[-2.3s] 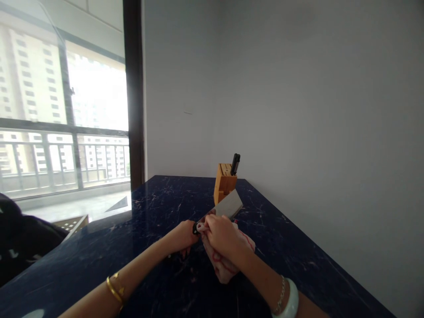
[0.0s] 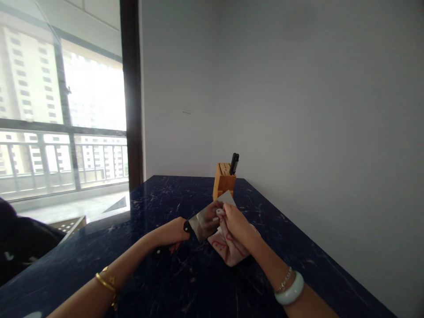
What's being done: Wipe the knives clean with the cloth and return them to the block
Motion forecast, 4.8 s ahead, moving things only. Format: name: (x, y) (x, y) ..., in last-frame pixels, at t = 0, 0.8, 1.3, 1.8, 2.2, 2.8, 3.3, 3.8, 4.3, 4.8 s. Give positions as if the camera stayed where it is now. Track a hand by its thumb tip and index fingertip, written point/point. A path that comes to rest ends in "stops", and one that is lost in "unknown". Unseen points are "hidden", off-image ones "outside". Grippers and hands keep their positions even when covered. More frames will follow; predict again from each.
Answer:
steel cleaver with black handle: (205, 222) (208, 219) (207, 220) (208, 221) (207, 220) (207, 218) (202, 193) (198, 183) (197, 184) (200, 190)
left hand: (187, 237)/(186, 243) (189, 236)/(186, 243) (188, 237)/(184, 243) (189, 239)/(188, 243) (189, 238)/(188, 244) (196, 232)/(190, 234) (189, 210)/(185, 218) (194, 210)/(189, 210) (188, 206)/(185, 213) (192, 213)/(191, 208)
right hand: (224, 212)/(222, 216) (225, 216)/(225, 217) (230, 212)/(230, 210) (234, 202)/(235, 203) (233, 208)/(234, 208) (235, 211)/(237, 210) (235, 208)/(238, 209) (231, 208)/(235, 211) (232, 211)/(234, 211) (232, 213)/(233, 211)

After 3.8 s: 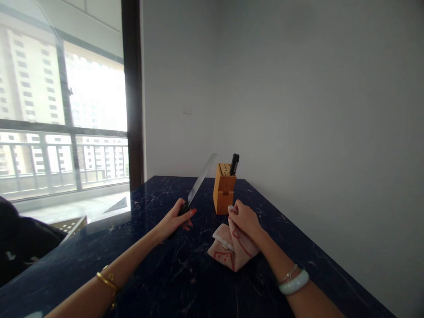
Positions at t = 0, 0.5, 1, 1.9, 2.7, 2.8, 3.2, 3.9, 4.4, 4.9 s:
steel cleaver with black handle: (198, 184) (198, 185) (200, 190) (203, 213) (203, 217) (203, 217) (206, 221) stops
left hand: (194, 211)/(189, 211) (189, 206)/(185, 214) (192, 213)/(191, 209) (192, 227)/(189, 226) (192, 231)/(188, 226) (192, 232)/(188, 226) (197, 237)/(194, 229) (198, 237)/(192, 236) (199, 239)/(194, 234) (199, 238)/(194, 233)
right hand: (231, 208)/(235, 211) (232, 212)/(234, 212) (232, 213)/(233, 212) (231, 213)/(232, 213) (232, 207)/(234, 204) (229, 211)/(230, 209) (223, 217)/(223, 217) (224, 222)/(221, 224) (225, 219)/(224, 219) (226, 219)/(225, 219)

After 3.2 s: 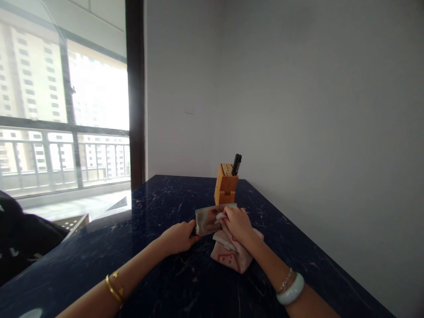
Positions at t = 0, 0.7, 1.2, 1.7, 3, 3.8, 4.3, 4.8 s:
left hand: (200, 237)/(196, 229) (200, 237)/(194, 236) (201, 238)/(196, 233) (202, 238)/(196, 233) (201, 236)/(197, 238) stops
right hand: (225, 217)/(225, 218) (226, 223)/(223, 224) (227, 219)/(226, 220) (229, 219)/(227, 219) (243, 201)/(243, 201) (225, 218)/(225, 218) (219, 220)/(218, 214) (218, 221)/(218, 218)

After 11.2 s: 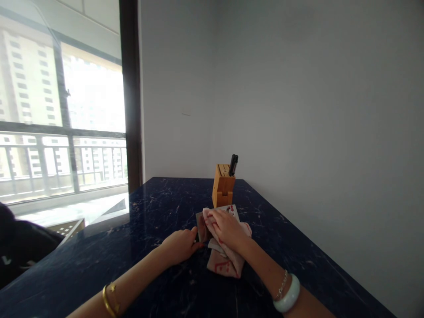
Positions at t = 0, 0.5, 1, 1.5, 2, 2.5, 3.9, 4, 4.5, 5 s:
steel cleaver with black handle: (202, 227) (201, 227) (205, 226) (206, 226) (204, 225) (207, 219) (210, 225) stops
pink patterned cloth: (226, 255) (226, 256) (227, 256) (227, 256) (224, 259) (225, 269) (232, 250) (234, 248) (235, 250) (236, 251)
right hand: (215, 221)/(210, 215) (214, 222)/(210, 218) (218, 222)/(217, 221) (221, 223)/(220, 223) (219, 227)/(216, 227) (217, 236)/(211, 237) (233, 208)/(231, 204) (238, 208)/(236, 204) (240, 215)/(239, 212) (237, 210)/(236, 207)

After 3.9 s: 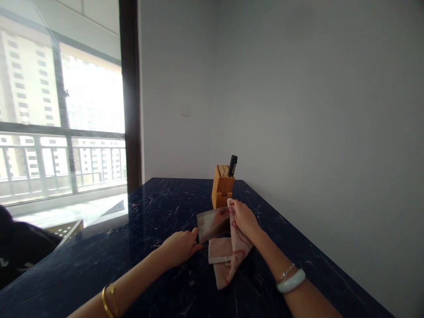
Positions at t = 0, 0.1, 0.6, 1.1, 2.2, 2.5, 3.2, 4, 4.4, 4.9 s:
steel cleaver with black handle: (209, 225) (210, 225) (210, 226) (212, 226) (211, 226) (211, 225) (210, 225) (211, 225) (211, 225) (226, 216)
pink patterned cloth: (232, 250) (233, 248) (235, 251) (235, 251) (235, 255) (236, 254) (235, 255) (235, 253) (235, 266) (221, 273)
right hand: (232, 208)/(231, 205) (237, 208)/(236, 204) (239, 215)/(238, 212) (237, 210)/(236, 208) (233, 217)/(233, 217) (236, 215)/(235, 214) (227, 216)/(226, 215) (237, 214)/(236, 212) (233, 229)/(231, 229) (209, 226)/(205, 221)

